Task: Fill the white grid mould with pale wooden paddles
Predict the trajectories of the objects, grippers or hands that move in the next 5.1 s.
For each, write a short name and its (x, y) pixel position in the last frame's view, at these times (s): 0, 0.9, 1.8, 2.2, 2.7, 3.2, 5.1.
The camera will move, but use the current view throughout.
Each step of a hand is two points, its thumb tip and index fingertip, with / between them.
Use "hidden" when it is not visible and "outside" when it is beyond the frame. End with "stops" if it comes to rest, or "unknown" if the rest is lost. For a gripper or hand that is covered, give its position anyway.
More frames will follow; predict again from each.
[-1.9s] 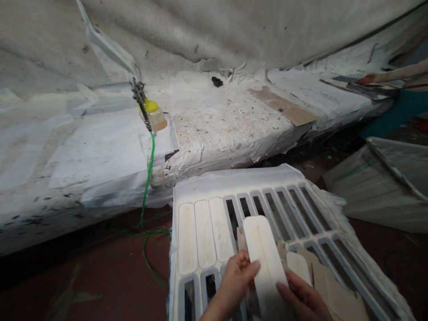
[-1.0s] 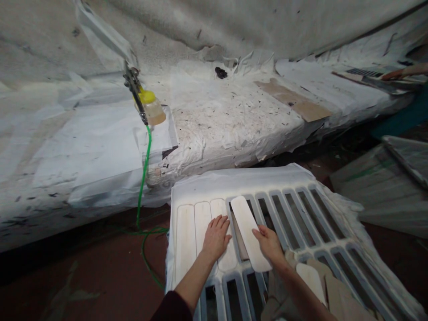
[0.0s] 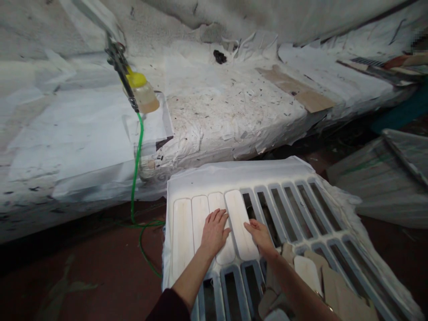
pale wooden paddle: (241, 225) (239, 224) (236, 218) stops
left hand: (229, 229)/(229, 215) (230, 230)/(229, 213) (238, 238)/(238, 219) (240, 245)/(245, 232) (241, 255)/(246, 243) unknown

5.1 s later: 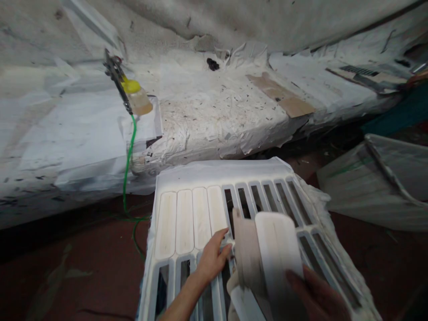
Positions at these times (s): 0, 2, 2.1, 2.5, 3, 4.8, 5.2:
pale wooden paddle: (280, 260) (234, 210) (234, 210) (233, 210) (234, 208) (236, 211) (236, 211)
pale wooden paddle: hidden hidden hidden (248, 298) (248, 298) (302, 185) (275, 198)
left hand: (230, 245)/(229, 231) (228, 223)/(227, 211) (227, 221)/(226, 208) (230, 218)/(230, 203) (234, 225)/(236, 211) (260, 238)/(258, 227) (272, 259)/(275, 248)
right hand: (282, 265)/(278, 259) (234, 203)/(234, 210) (233, 204)/(234, 210) (233, 206)/(238, 216) (246, 219)/(252, 226) (294, 199)/(292, 196) (275, 207)/(273, 210)

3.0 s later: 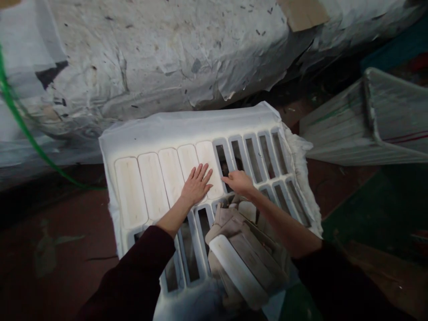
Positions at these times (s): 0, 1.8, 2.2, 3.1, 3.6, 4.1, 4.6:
pale wooden paddle: (238, 271) (296, 134) (257, 154) (234, 168) (231, 167) stops
left hand: (211, 186)/(212, 171) (237, 196)/(236, 186) (248, 213)/(252, 203) (217, 163)/(217, 148) (218, 161)/(216, 148) (220, 164)/(216, 147) (220, 165)/(216, 147)
right hand: (223, 179)/(230, 185) (282, 155)/(278, 151) (256, 165)/(253, 168) (237, 171)/(236, 174) (233, 168)/(230, 170) (233, 160)/(233, 161) (233, 157)/(234, 159)

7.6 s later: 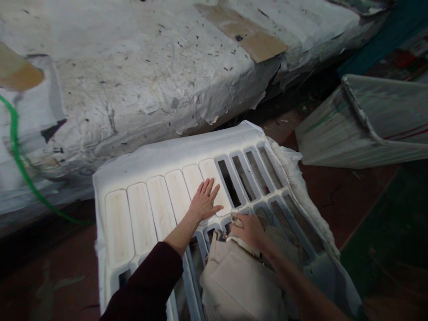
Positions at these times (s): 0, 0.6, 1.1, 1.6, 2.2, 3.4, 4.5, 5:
pale wooden paddle: hidden hidden hidden hidden (251, 175) (233, 181) (231, 178) (231, 178)
left hand: (223, 207)/(219, 186) (220, 218)/(226, 206) (206, 242)/(210, 236) (207, 237)/(210, 231) (254, 223)/(245, 217) (222, 181)/(219, 166) (224, 217)/(223, 204) (241, 291)/(235, 281)
right hand: (233, 227)/(237, 231) (241, 239)/(240, 230) (237, 313)/(228, 282) unknown

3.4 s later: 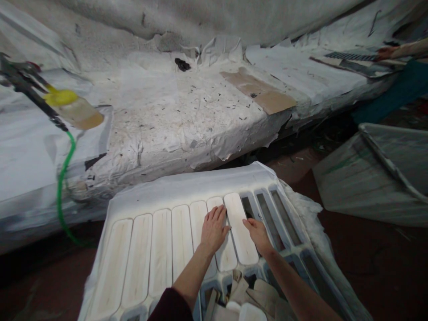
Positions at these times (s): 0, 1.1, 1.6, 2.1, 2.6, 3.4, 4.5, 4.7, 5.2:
pale wooden paddle: hidden outside outside outside (289, 254) (274, 234) (258, 222) stops
left hand: (228, 227)/(227, 209) (226, 277)/(227, 258) outside outside (251, 264)/(255, 267) (253, 236)/(246, 211) (252, 228)/(253, 211) (257, 236)/(258, 218) (256, 258)/(260, 237)
right hand: (244, 220)/(245, 230) (260, 292)/(259, 295) outside outside (305, 290)/(301, 286) (284, 249)/(285, 254) (263, 233)/(263, 234) (261, 233)/(263, 233) (259, 290)/(262, 294)

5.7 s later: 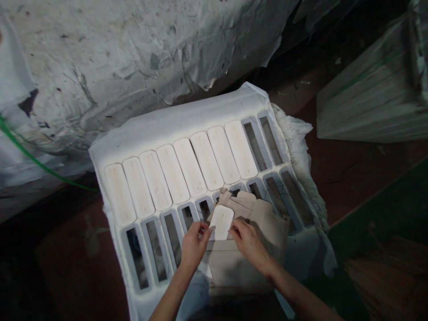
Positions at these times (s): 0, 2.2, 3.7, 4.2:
pale wooden paddle: (221, 224) (361, 113) (265, 136) (263, 138)
left hand: (211, 229)/(207, 230) (253, 167)/(251, 143) (254, 155)/(253, 138) (255, 155)/(253, 139)
right hand: (232, 231)/(231, 232) (318, 154)/(314, 164) (261, 142)/(261, 145) (259, 143)/(264, 148)

